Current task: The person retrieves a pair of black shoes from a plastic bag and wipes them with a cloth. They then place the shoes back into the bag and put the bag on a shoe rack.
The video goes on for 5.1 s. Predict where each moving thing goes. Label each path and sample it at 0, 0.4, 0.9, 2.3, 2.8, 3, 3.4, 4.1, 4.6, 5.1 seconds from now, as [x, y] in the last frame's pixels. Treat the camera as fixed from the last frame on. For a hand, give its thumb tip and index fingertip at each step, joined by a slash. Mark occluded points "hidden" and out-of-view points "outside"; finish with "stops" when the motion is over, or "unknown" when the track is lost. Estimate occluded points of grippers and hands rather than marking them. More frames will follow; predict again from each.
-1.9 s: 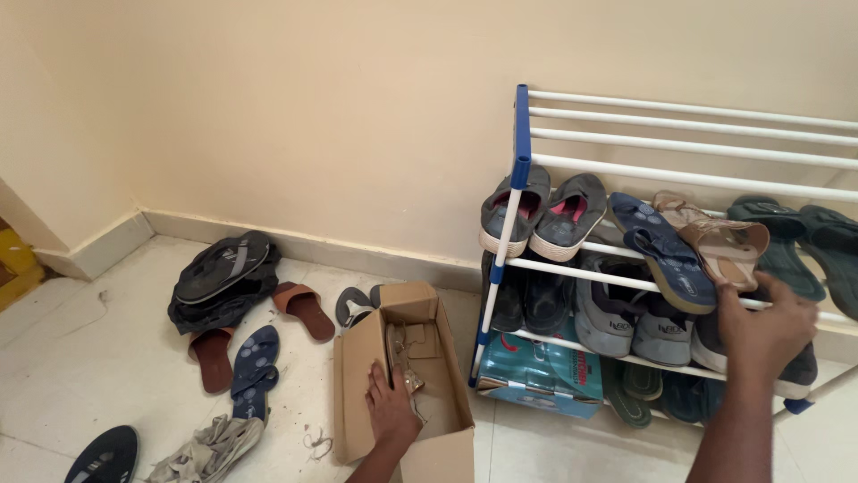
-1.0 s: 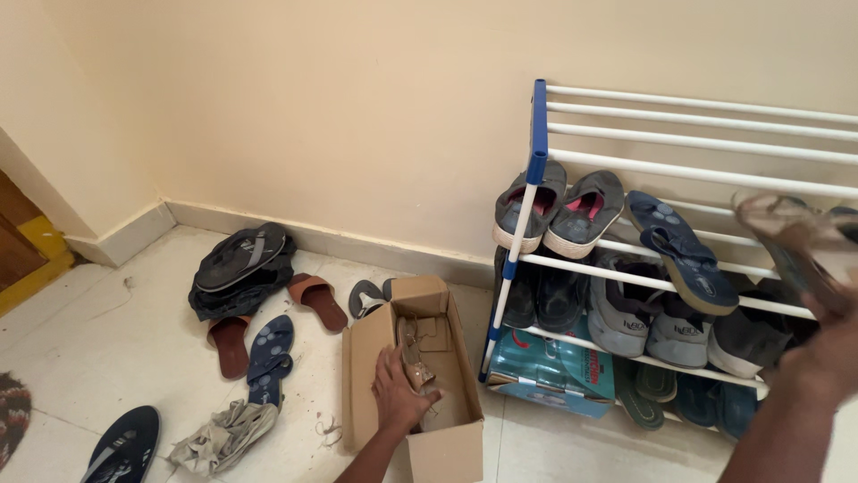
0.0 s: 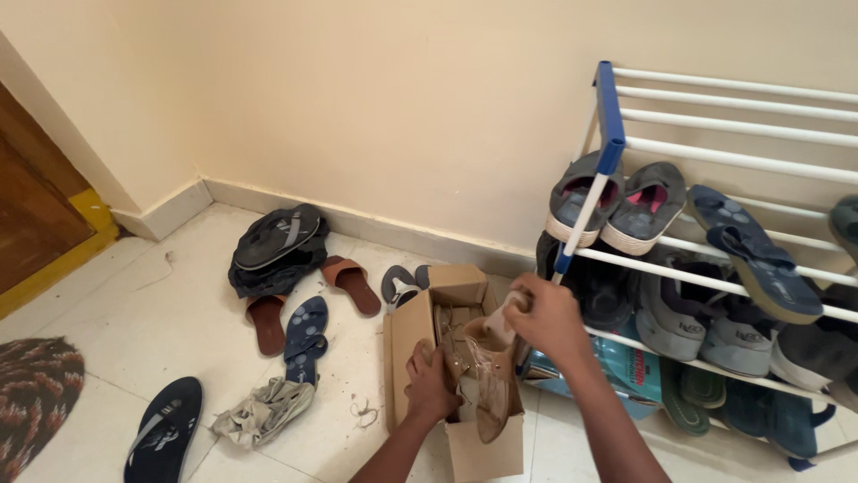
beige heeled sandal: [485, 365] [471, 352] [479, 360] [458, 347] [466, 343] [464, 337] [459, 334] stops
beige heeled sandal: [445, 352] [449, 362] [450, 363] [442, 347] [456, 369] [456, 369] [456, 369] [456, 369] hidden hidden
blue floral flip-flop: [304, 342] [304, 342] [304, 342] [304, 342] [304, 342] [304, 342] [312, 336] [328, 304] [446, 289] [472, 325]
left hand: [463, 404]/[442, 345] [458, 405]/[446, 351] [461, 395]/[451, 353] [466, 410]/[467, 346] [433, 347]/[395, 313] [359, 331]/[315, 314] [321, 362]/[283, 350] [324, 321]/[312, 316] [448, 306]/[423, 291] [489, 346]/[462, 327]
right hand: [514, 304]/[517, 286] [469, 289]/[476, 280] [456, 316]/[469, 289] [470, 374]/[472, 350] [456, 356]/[476, 343] [441, 372]/[477, 341] [440, 372]/[474, 345] [436, 374]/[472, 343] [434, 383]/[463, 363] [477, 426]/[483, 420]

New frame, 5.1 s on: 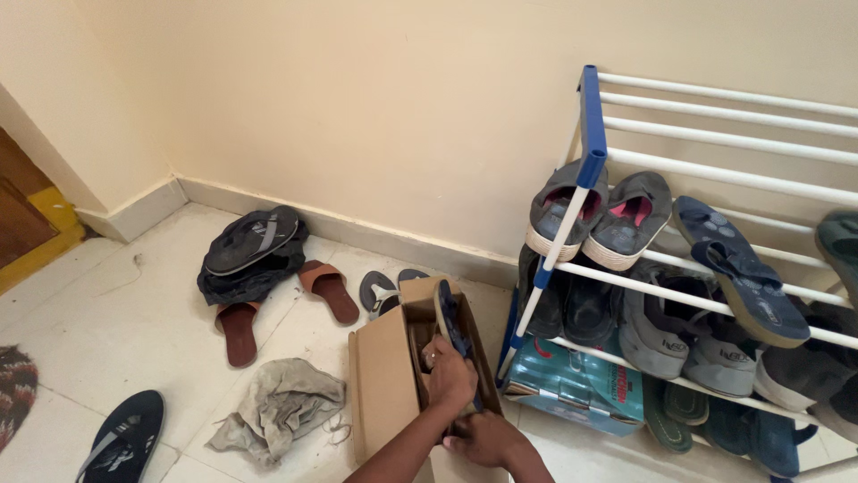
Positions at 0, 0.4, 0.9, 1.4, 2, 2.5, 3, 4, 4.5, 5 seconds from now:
blue floral flip-flop: [452, 335] [455, 337] [461, 359] [461, 366] [473, 382] stops
blue floral flip-flop: [737, 268] [737, 268] [737, 268] [737, 268] [737, 268] [733, 269] [705, 359] [488, 356] [486, 368] [475, 358]
left hand: [469, 357]/[441, 338] [471, 371]/[438, 331] [463, 375]/[458, 347] [466, 376]/[449, 334] [469, 385]/[465, 350] stops
right hand: [455, 442]/[462, 435] [470, 415]/[485, 414] [467, 416]/[476, 365] [471, 421]/[473, 369] [783, 289]/[775, 288] [722, 249]/[774, 234] [747, 343]/[748, 343] [510, 395]/[518, 382] [496, 397]/[512, 368] [488, 396]/[488, 371]

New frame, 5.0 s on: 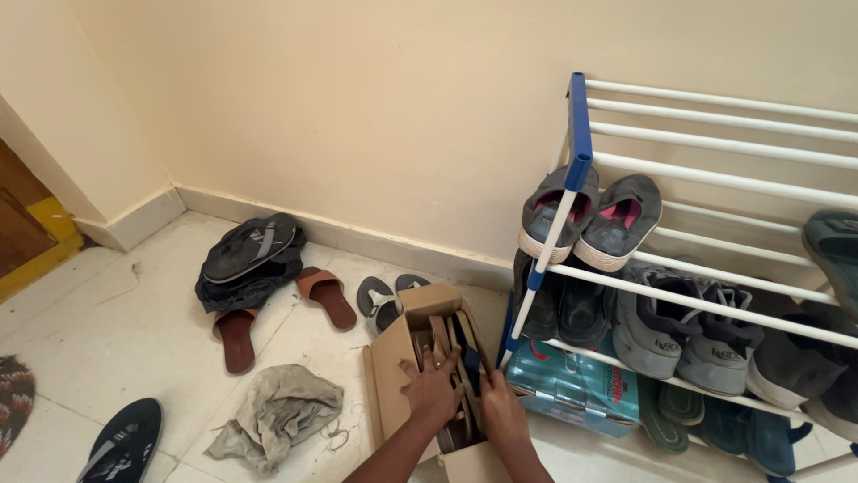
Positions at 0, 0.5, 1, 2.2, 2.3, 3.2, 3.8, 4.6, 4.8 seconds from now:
beige heeled sandal: [440, 342] [442, 359] [442, 359] hidden hidden hidden hidden hidden hidden
yellow cardboard shoe box: [440, 382] [440, 382] [435, 384] [431, 373] [432, 370] [442, 372] [454, 372] stops
left hand: [465, 391]/[457, 348] [403, 358]/[360, 358] [364, 375]/[363, 389] [376, 341]/[377, 339] [378, 340]/[379, 339] [428, 341]/[397, 316] [480, 371]/[469, 338] [483, 381]/[473, 344] [483, 380]/[472, 343]
right hand: [485, 397]/[484, 373] [482, 382]/[470, 348] [502, 426]/[533, 394] [445, 380]/[390, 316] [429, 355]/[384, 303] [446, 338]/[444, 329] [488, 378]/[489, 351] [499, 393]/[496, 370] [498, 390]/[502, 367]

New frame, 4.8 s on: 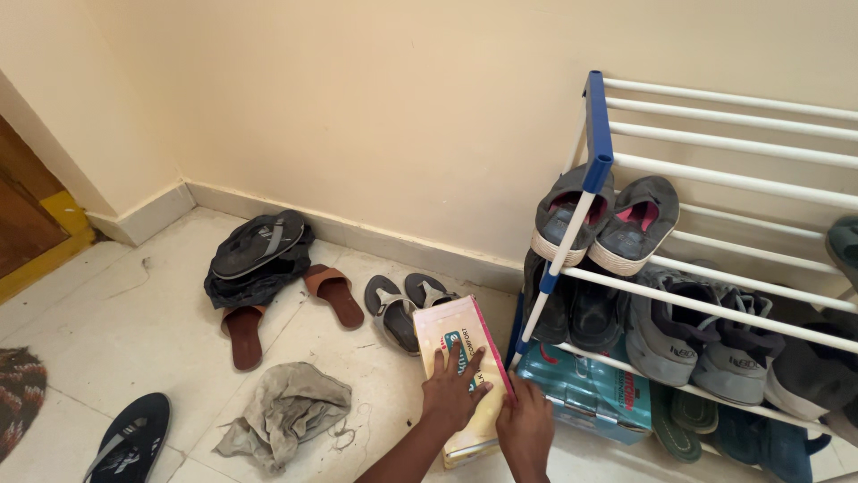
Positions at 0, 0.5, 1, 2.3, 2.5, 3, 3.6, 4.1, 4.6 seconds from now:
yellow cardboard shoe box: [464, 377] [468, 382] [475, 388] [471, 387] [469, 386] [456, 393] [611, 373] outside [751, 64]
left hand: [491, 385]/[480, 347] [481, 306]/[465, 298] [487, 310]/[476, 303] [482, 313]/[478, 306] [482, 314]/[478, 307] [465, 318]/[461, 314] [543, 214]/[531, 194] [619, 182]/[582, 123] [617, 196]/[607, 129]
right hand: [507, 396]/[511, 372] [517, 411]/[525, 404] [519, 420]/[526, 427] [495, 424]/[511, 407] [494, 422]/[520, 412] [477, 430]/[507, 412] [744, 466]/[748, 448] outside [641, 84]/[761, 42]

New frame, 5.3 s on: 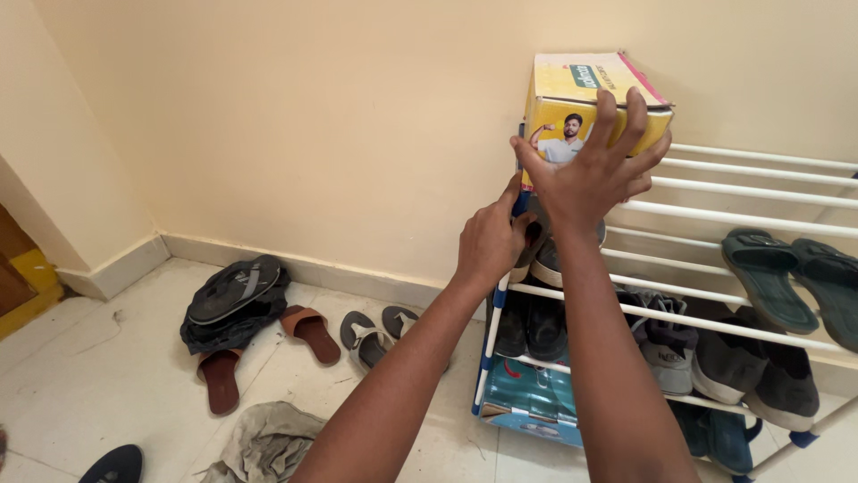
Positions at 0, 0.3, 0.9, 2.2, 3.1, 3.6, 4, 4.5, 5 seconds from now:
grey cloth rag: [265, 444] [265, 444] [265, 444] [265, 444] [265, 444] [265, 444] [265, 444] [265, 444] [288, 432]
pair of grey slip-on shoes with pink lining: [544, 255] [544, 255] [564, 238] [578, 247] [690, 268] [692, 264] [692, 264] hidden hidden
left hand: [530, 218]/[517, 170] [532, 219]/[518, 171] [535, 215]/[519, 170] [535, 217]/[519, 172] [532, 221]/[517, 173] [535, 219]/[516, 174] [499, 238]/[475, 199] [322, 343]/[292, 335] [249, 350]/[226, 340]
right hand: [522, 147]/[602, 94] [524, 167]/[606, 104] [517, 276]/[538, 227] [564, 281]/[582, 237] [675, 312]/[700, 264] [776, 298]/[819, 278] [650, 292]/[649, 284] [344, 371]/[349, 359] [296, 443]/[294, 440]

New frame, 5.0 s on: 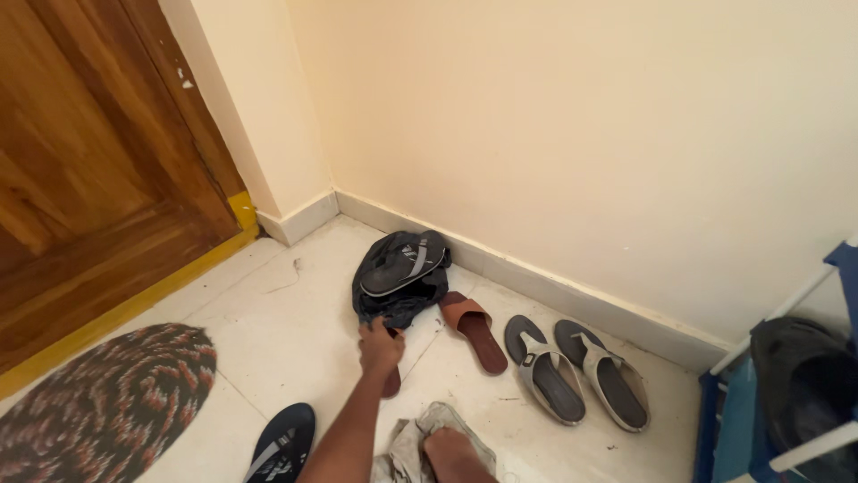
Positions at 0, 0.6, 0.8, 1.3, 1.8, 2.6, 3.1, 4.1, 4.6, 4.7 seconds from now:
grey cloth rag: [432, 445] [412, 433] [412, 432] [431, 431] [424, 429] [424, 428] [414, 438] outside stops
black flip-flop with grey strap: [402, 263] [392, 257] [387, 247] [289, 243] [324, 285] stops
black plastic bag with black shoes: [399, 288] [399, 288] [399, 288] [399, 288] [396, 268] [404, 263] [484, 252] [529, 405] [520, 400] [517, 398]
left hand: [404, 336]/[381, 316] [371, 297]/[359, 265] [356, 276]/[358, 252] [307, 274]/[286, 268] [379, 288]/[344, 297] [377, 246]/[363, 260] [432, 215]/[449, 230] [459, 428]/[491, 372] [454, 418]/[471, 351] [451, 413]/[462, 341]
right hand: [436, 458]/[433, 451] [421, 439]/[424, 440] [423, 441]/[426, 442] [418, 449]/[423, 449] [415, 446]/[423, 447] [413, 448]/[419, 448] [409, 452]/[402, 449] [532, 478]/[539, 452] [522, 463]/[519, 431] [534, 440]/[546, 405]

